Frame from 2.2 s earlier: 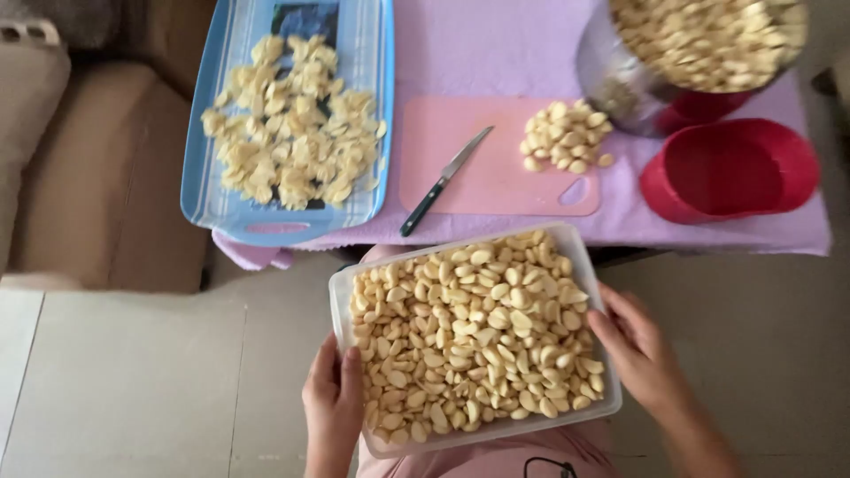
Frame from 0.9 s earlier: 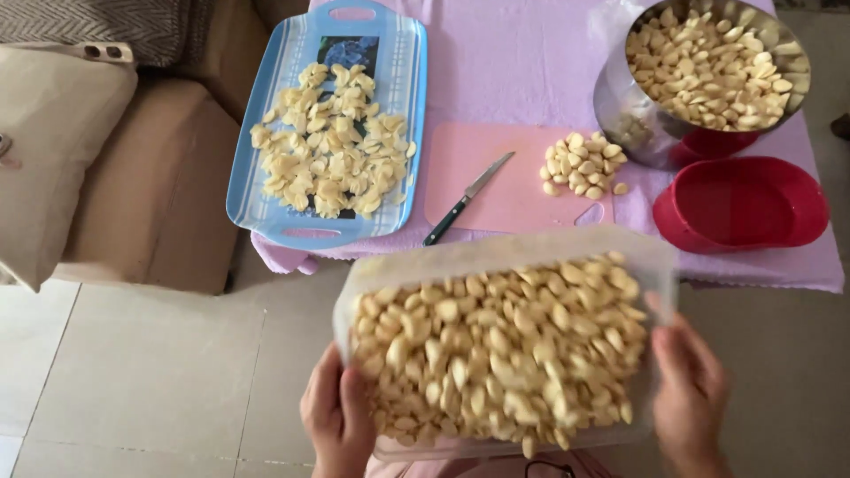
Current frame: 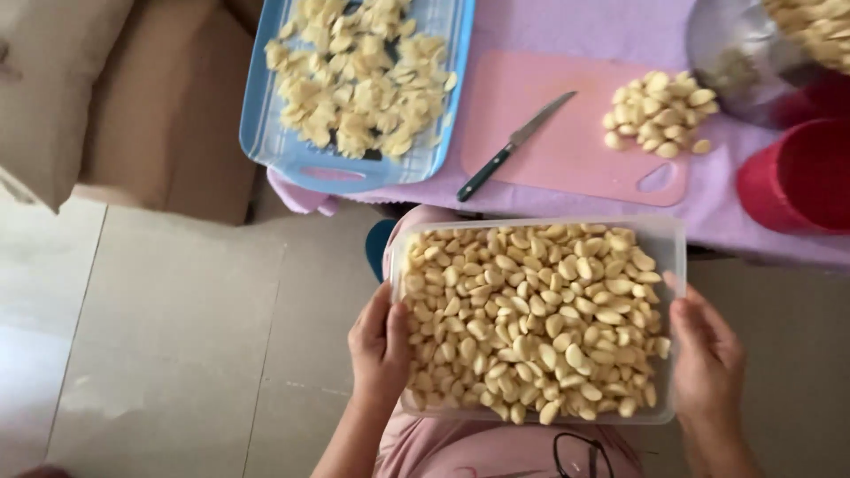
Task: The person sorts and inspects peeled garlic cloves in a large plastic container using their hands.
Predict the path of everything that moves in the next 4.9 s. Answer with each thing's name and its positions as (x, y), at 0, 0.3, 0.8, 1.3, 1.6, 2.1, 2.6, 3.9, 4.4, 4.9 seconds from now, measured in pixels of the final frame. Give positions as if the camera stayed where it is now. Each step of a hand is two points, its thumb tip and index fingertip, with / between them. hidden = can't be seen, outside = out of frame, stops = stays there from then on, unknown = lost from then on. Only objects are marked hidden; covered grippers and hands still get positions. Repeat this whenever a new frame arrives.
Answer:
left hand: (396, 311)/(392, 288) (405, 277)/(394, 247) (453, 279)/(466, 258) (368, 259)/(382, 255) (412, 291)/(429, 249) (497, 309)/(509, 290) (448, 272)/(473, 259) (531, 325)/(539, 296) (526, 342)/(550, 307) (443, 297)/(465, 265)
right hand: (678, 305)/(675, 281) (706, 293)/(736, 254) (589, 310)/(568, 278) (634, 269)/(622, 259) (617, 260)/(586, 241) (600, 283)/(576, 260) (607, 338)/(604, 309) (562, 280)/(539, 254) (598, 290)/(575, 257) (551, 294)/(528, 270)

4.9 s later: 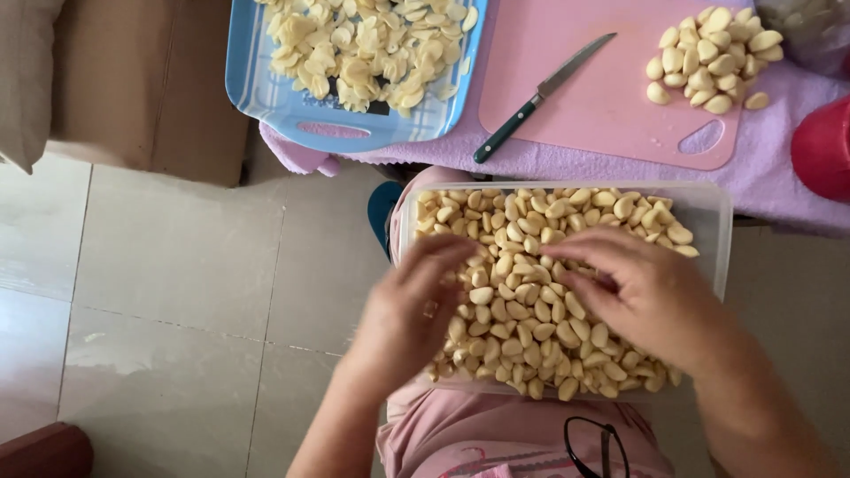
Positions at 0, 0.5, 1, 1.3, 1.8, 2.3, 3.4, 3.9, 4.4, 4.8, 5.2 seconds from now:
handful of peeled garlic cloves: hidden hidden (630, 290) (646, 283) (651, 282) (569, 327) hidden hidden (632, 283) (568, 289) (600, 316)
handful of peeled garlic cloves: hidden hidden hidden hidden (466, 317) hidden (441, 308) (453, 297) (465, 285) (509, 269) hidden
left hand: (453, 283)/(478, 249) (415, 271)/(427, 254) (440, 289)/(436, 301) (459, 343)/(451, 325) (462, 317)/(477, 308) (489, 306)/(494, 281) (427, 273)/(457, 284) (472, 297)/(479, 287) (488, 285)/(492, 281) (519, 275)/(527, 262) (695, 349)/(687, 295)
right hand: (570, 278)/(546, 252) (571, 294)/(556, 285) (618, 318)/(601, 275) (627, 293)/(608, 246) (661, 263)/(614, 245) (525, 378)/(524, 350) (538, 308)/(524, 273) (541, 318)/(536, 276) (634, 286)/(612, 288) (602, 271)/(553, 255) (594, 215)/(584, 225)

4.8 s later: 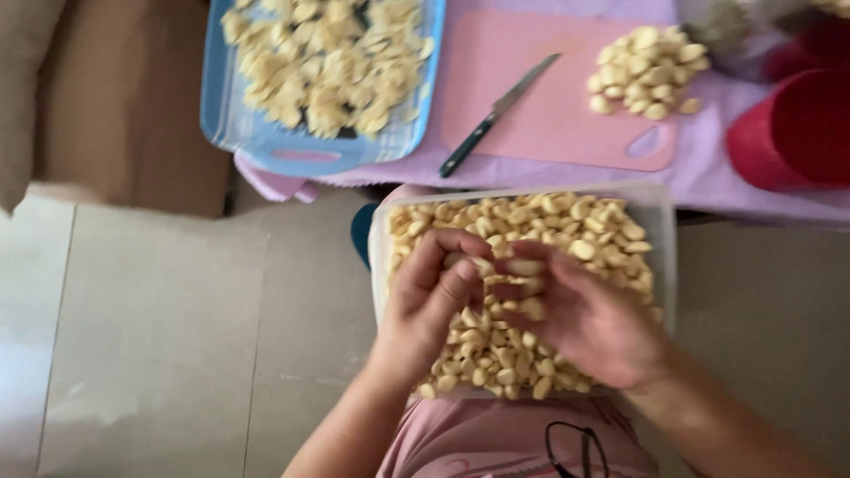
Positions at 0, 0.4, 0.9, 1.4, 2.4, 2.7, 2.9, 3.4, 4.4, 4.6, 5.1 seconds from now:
handful of peeled garlic cloves: (527, 283) (560, 307) (657, 65) hidden hidden hidden hidden hidden hidden hidden hidden
single peeled garlic clove: hidden hidden hidden hidden hidden hidden hidden hidden (582, 268) (599, 249) (679, 52)
left hand: (475, 269)/(485, 259) (618, 316)/(617, 273) (443, 303)/(454, 281) (577, 378)/(615, 369) (474, 386)/(489, 322) (488, 368)/(509, 299) (491, 334)/(524, 278) (477, 284)/(489, 256) (512, 334)/(529, 320) (511, 306)/(519, 281) (505, 318)/(526, 307)
right hand: (556, 264)/(511, 252) (548, 215)/(537, 223) (655, 60)/(652, 39) (656, 66)/(654, 26) (601, 358)/(603, 289) (564, 366)/(577, 291) (569, 340)/(581, 278) (537, 260)/(523, 245) (592, 273)/(576, 252) (611, 251)/(594, 241) (674, 76)/(678, 35)

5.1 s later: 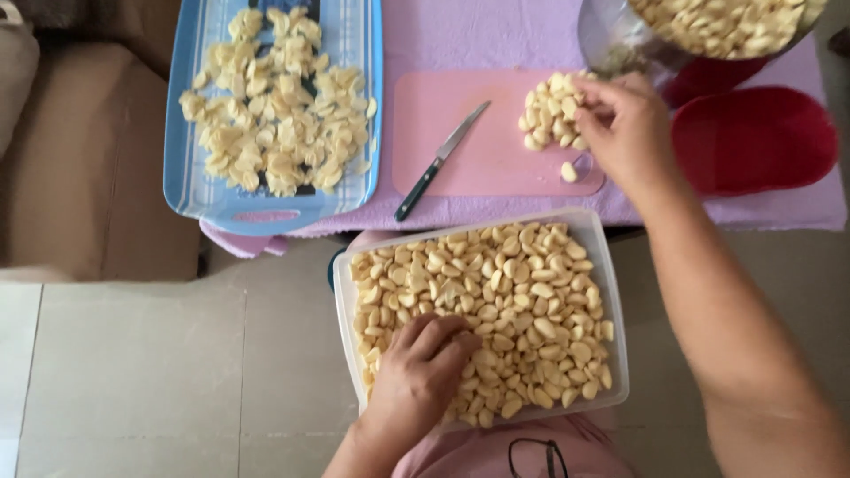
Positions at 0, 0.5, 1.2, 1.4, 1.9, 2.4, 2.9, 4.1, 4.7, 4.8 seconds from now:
left hand: (456, 351)/(474, 338) (455, 324)/(445, 284) (445, 302)/(452, 296) (460, 273)/(465, 237) (497, 258)/(476, 233) (489, 276)/(483, 273) (461, 367)/(463, 342) (454, 369)/(446, 356) (400, 339)/(412, 329) (401, 337)/(410, 330)
right hand: (580, 113)/(576, 80) (537, 284)/(521, 252) (493, 362)/(468, 336) (543, 276)/(527, 240) (514, 259)/(520, 225) (503, 306)/(496, 276) (500, 388)/(482, 363) (530, 276)/(514, 263) (524, 297)/(507, 277) (532, 285)/(510, 275)

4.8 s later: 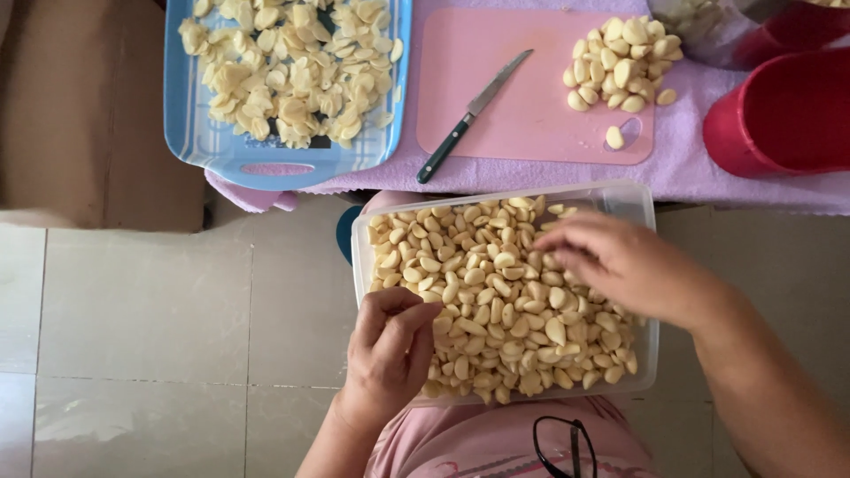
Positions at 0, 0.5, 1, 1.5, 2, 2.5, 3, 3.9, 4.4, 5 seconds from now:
left hand: (421, 313)/(431, 306) (442, 321)/(449, 307) (455, 319)/(463, 305) (451, 279)/(471, 272) (502, 299)/(510, 286) (526, 289)/(526, 291) (513, 286)/(515, 256) (531, 272)/(515, 263) (467, 277)/(488, 284) (454, 272)/(473, 255)
right hand: (561, 264)/(537, 251) (529, 240)/(506, 212) (509, 235)/(474, 207) (548, 253)/(537, 246) (608, 346)/(582, 275) (611, 269)/(595, 239) (609, 338)/(598, 326) (643, 304)/(612, 274) (579, 304)/(577, 279) (564, 324)/(554, 313)

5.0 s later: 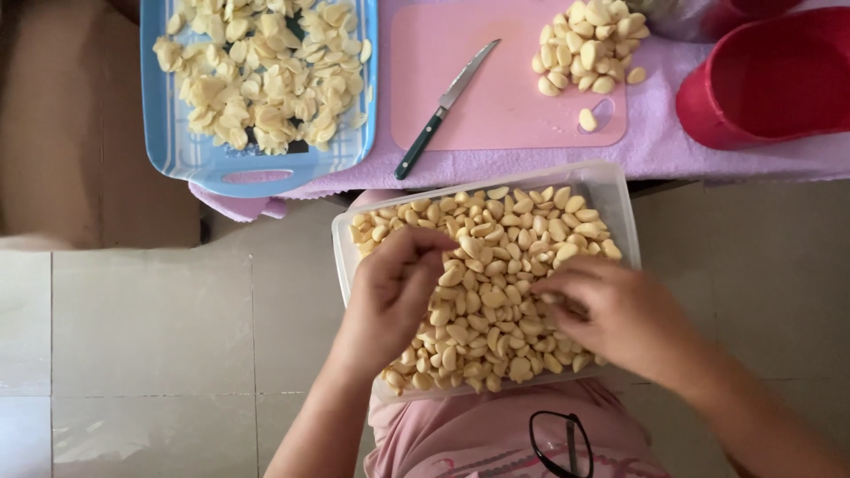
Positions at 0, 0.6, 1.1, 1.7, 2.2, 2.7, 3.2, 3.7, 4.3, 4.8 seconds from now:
handful of peeled garlic cloves: hidden (423, 253) (413, 263) (402, 276) (386, 294) hidden hidden hidden hidden hidden
handful of peeled garlic cloves: hidden hidden hidden hidden (579, 284) (577, 246) (595, 177) (613, 110) (601, 49) hidden
left hand: (432, 263)/(450, 245) (444, 257)/(437, 259) (457, 289)/(437, 284) (431, 275)/(427, 278) (417, 297)/(412, 294) (445, 275)/(428, 278) (524, 259)/(550, 229) (492, 253)/(509, 236) (396, 279)/(412, 274) (386, 288)/(396, 287)
right hand: (551, 308)/(540, 299) (608, 271)/(586, 254) (590, 287)/(565, 246) (581, 290)/(564, 258) (580, 313)/(578, 285) (581, 244)/(557, 237) (554, 198)/(518, 210) (630, 50)/(621, 52) (577, 66)/(589, 27) (538, 65)/(538, 14)

